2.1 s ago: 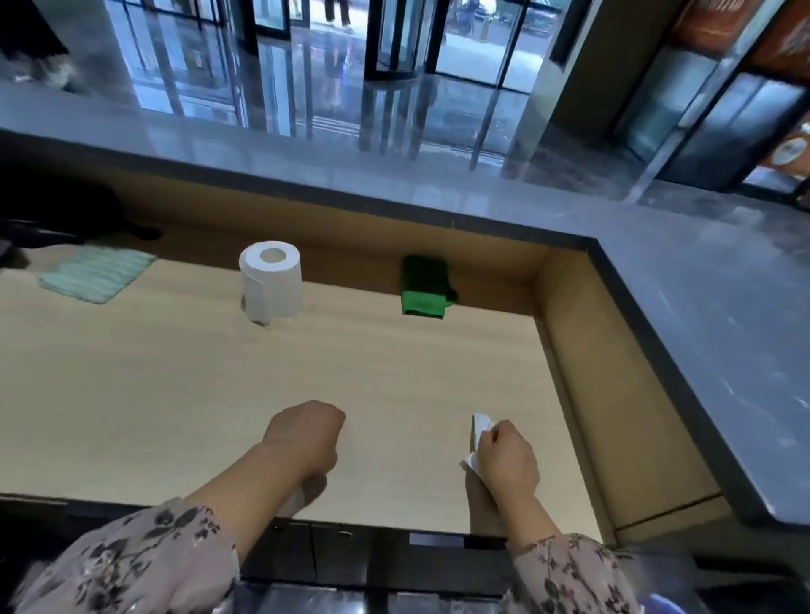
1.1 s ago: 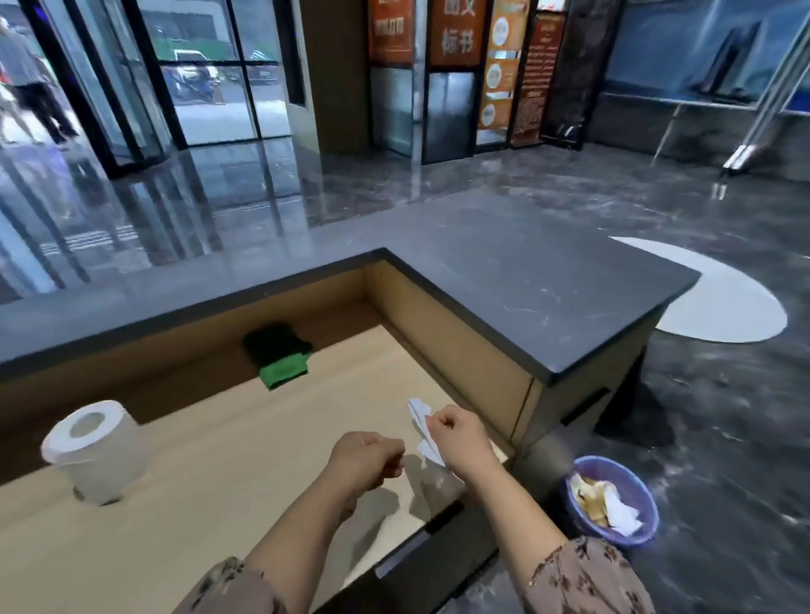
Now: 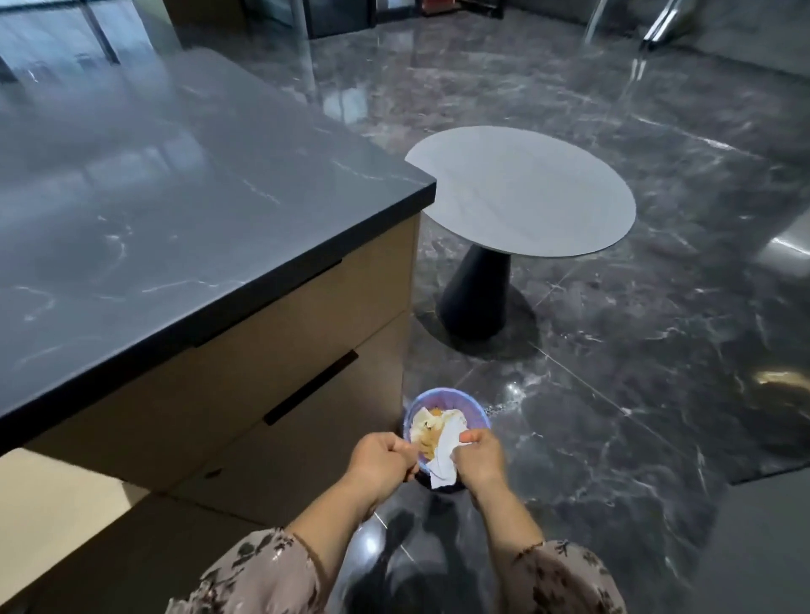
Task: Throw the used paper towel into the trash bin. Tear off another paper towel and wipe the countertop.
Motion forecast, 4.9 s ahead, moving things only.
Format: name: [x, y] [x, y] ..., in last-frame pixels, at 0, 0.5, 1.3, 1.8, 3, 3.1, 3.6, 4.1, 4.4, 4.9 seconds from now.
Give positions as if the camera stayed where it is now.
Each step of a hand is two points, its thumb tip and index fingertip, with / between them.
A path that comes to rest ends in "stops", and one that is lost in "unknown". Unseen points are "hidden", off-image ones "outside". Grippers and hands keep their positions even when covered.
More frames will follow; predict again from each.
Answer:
white paper towel sheet: [447, 448] [448, 425] [444, 433] [444, 433] hidden hidden hidden hidden hidden hidden
left hand: [408, 459]/[415, 466] [412, 437]/[420, 434] [408, 449]/[422, 445] [236, 552]/[243, 555] outside outside outside outside outside outside
right hand: [461, 454]/[455, 436] [457, 421]/[459, 411] [439, 434]/[430, 440] [289, 498]/[278, 530] outside outside outside outside outside outside

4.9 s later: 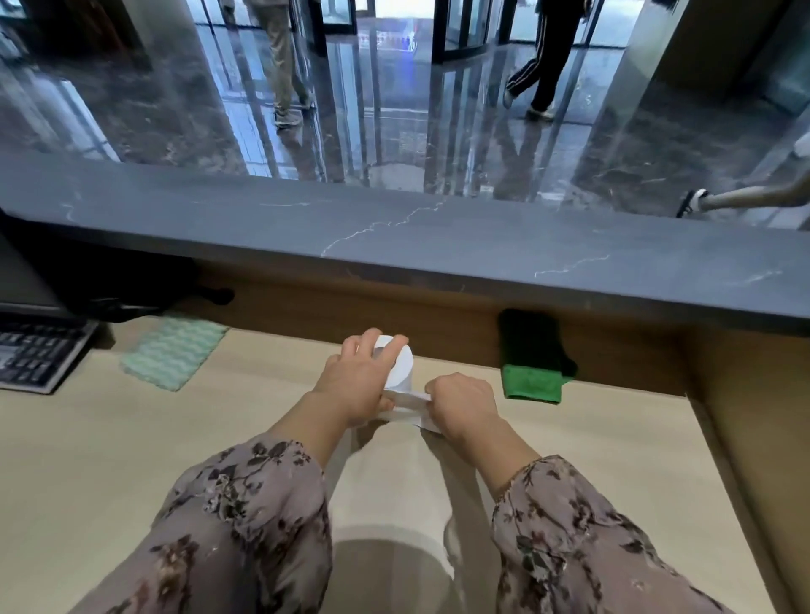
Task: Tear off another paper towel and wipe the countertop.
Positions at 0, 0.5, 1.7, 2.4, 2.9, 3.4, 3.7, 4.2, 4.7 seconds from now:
white paper roll: [394, 375] [394, 376] [369, 368] stops
white paper towel sheet: [416, 409] [473, 420] [377, 239] [296, 216] [179, 202] [407, 192] [316, 188] [114, 188] [204, 217]
left hand: [391, 396]/[404, 336] [388, 395]/[402, 336] [238, 321]/[243, 254] [187, 289]/[167, 215] [139, 288]/[118, 214] [168, 280]/[149, 212] [147, 269]/[129, 202] [81, 271]/[50, 202] [151, 279]/[120, 206]
right hand: [440, 407]/[436, 402] [483, 401]/[484, 404] [323, 248]/[352, 216] [251, 224]/[286, 194] [143, 217]/[171, 191] [380, 204]/[414, 183] [282, 193]/[318, 172] [76, 206]/[104, 177] [184, 246]/[201, 208]

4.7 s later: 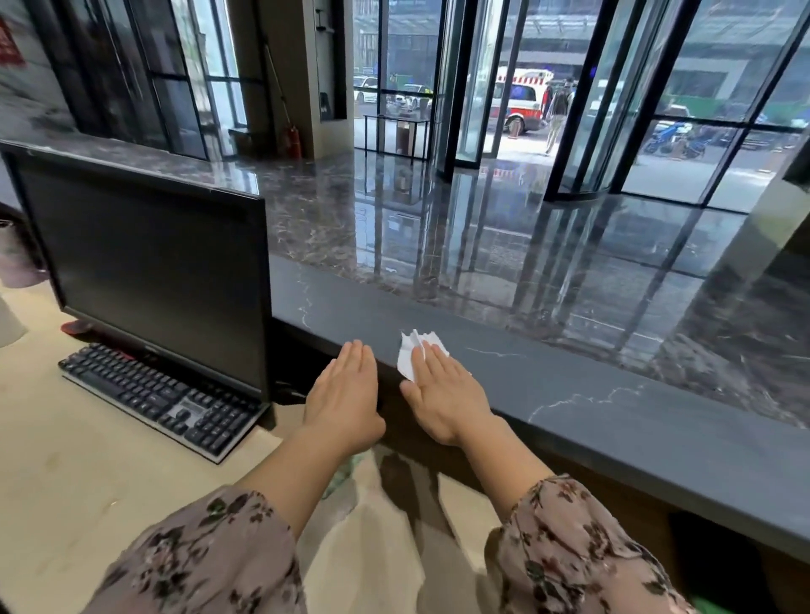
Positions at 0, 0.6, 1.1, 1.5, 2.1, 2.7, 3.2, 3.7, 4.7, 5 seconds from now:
white paper towel sheet: [421, 353] [582, 408] [354, 350] [394, 366] [631, 457] [620, 428] outside [665, 399] outside [752, 452]
left hand: [371, 403]/[365, 334] [413, 442]/[407, 371] [333, 425]/[330, 360] [358, 428]/[354, 359] [539, 478]/[540, 393] [558, 474]/[560, 412] [570, 483]/[563, 408] [554, 468]/[564, 409] [676, 471]/[615, 438] [765, 520]/[727, 483]
right hand: [403, 378]/[416, 342] [540, 414]/[567, 386] [358, 394]/[341, 350] [412, 417]/[384, 379] [657, 531]/[613, 471] [590, 443]/[593, 402] outside [622, 397]/[650, 383] outside [735, 476]/[739, 439]

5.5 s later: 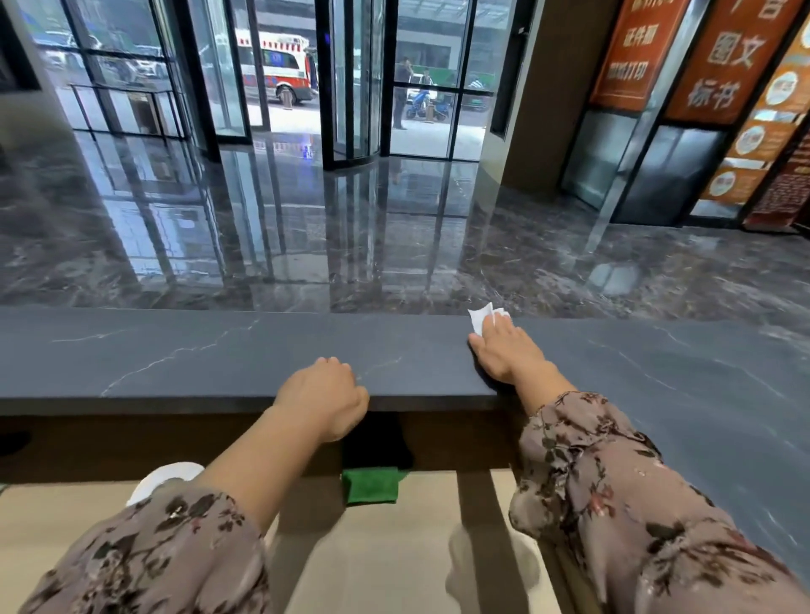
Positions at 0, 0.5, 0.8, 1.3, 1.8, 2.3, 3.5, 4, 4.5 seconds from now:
white paper towel sheet: [489, 320] [461, 349] [370, 360] [561, 360] [468, 360] [293, 387] [499, 408] [610, 366] [629, 414]
left hand: [356, 379]/[342, 381] [353, 378]/[344, 378] [352, 368]/[340, 391] [356, 379]/[340, 380] [338, 397]/[332, 407] [244, 440]/[242, 397] [415, 420]/[414, 398] [523, 405]/[518, 382] [582, 415]/[580, 395]
right hand: [474, 334]/[488, 318] [438, 367]/[455, 344] [360, 398]/[366, 355] [547, 379]/[559, 358] [442, 378]/[445, 377] [318, 391]/[288, 374] [493, 411]/[484, 409] [613, 360]/[600, 354] [652, 428]/[627, 397]

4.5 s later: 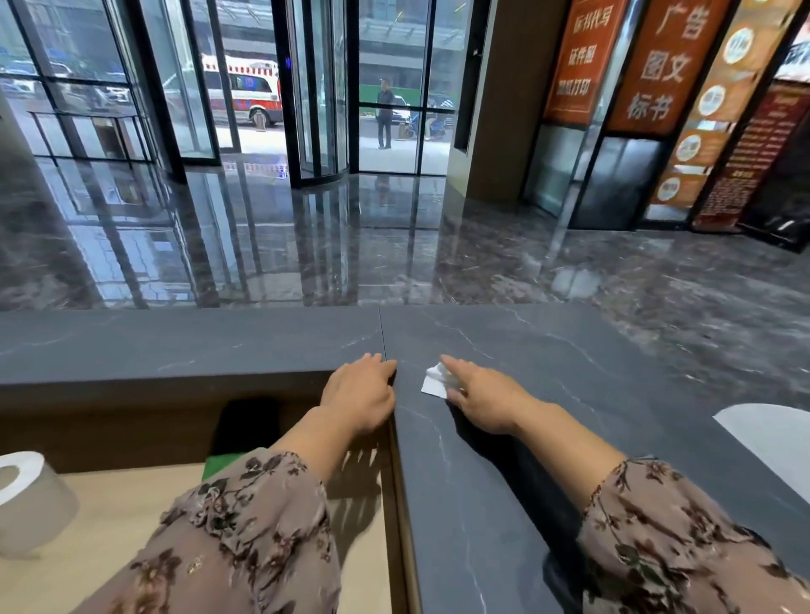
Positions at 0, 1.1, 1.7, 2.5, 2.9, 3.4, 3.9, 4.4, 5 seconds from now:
white paper towel sheet: [439, 381] [424, 353] [397, 323] [403, 314] [496, 309] [472, 313] [530, 309] [566, 313] [489, 327]
left hand: [383, 381]/[396, 367] [385, 381]/[389, 362] [378, 372]/[379, 379] [388, 358]/[380, 376] [419, 367]/[408, 374] [459, 380]/[443, 383] [473, 379]/[458, 384] [473, 377]/[455, 387] [467, 382]/[454, 391]
right hand: [452, 390]/[443, 367] [419, 373]/[423, 342] [384, 340]/[398, 317] [390, 327]/[402, 315] [490, 321]/[495, 308] [461, 327]/[468, 323] [528, 323]/[528, 302] [581, 320]/[577, 317] [507, 328]/[501, 323]

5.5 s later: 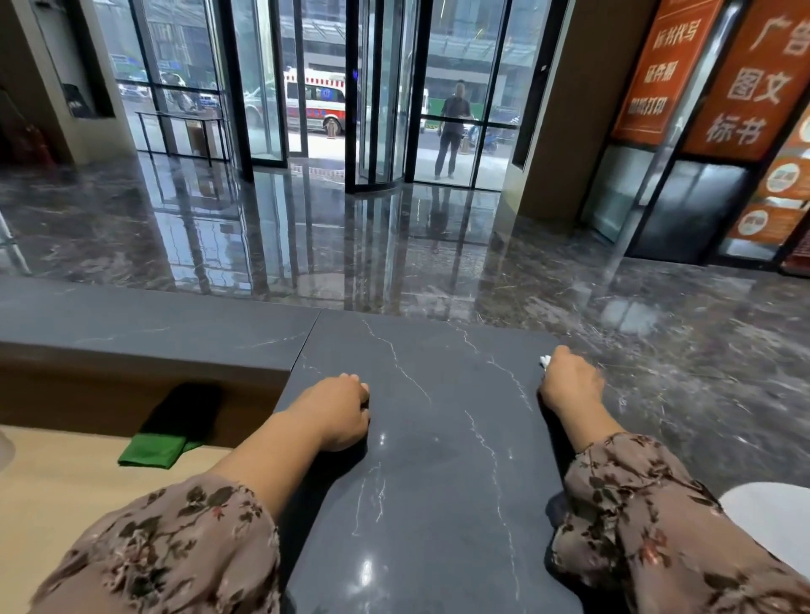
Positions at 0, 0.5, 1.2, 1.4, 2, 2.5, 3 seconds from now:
white paper towel sheet: [545, 363] [334, 396] [587, 503] [593, 515] [594, 544] [596, 571] [255, 580]
left hand: [366, 406]/[362, 394] [291, 413]/[298, 405] [245, 495]/[236, 527] [242, 496]/[248, 517] [233, 500]/[220, 540] [214, 533]/[229, 536] [157, 597]/outside
right hand: [560, 376]/[564, 364] [345, 401]/[353, 391] [607, 527]/[608, 511] [611, 545]/[619, 522] [257, 545]/[267, 508] [620, 601]/[626, 579] outside/[242, 576]

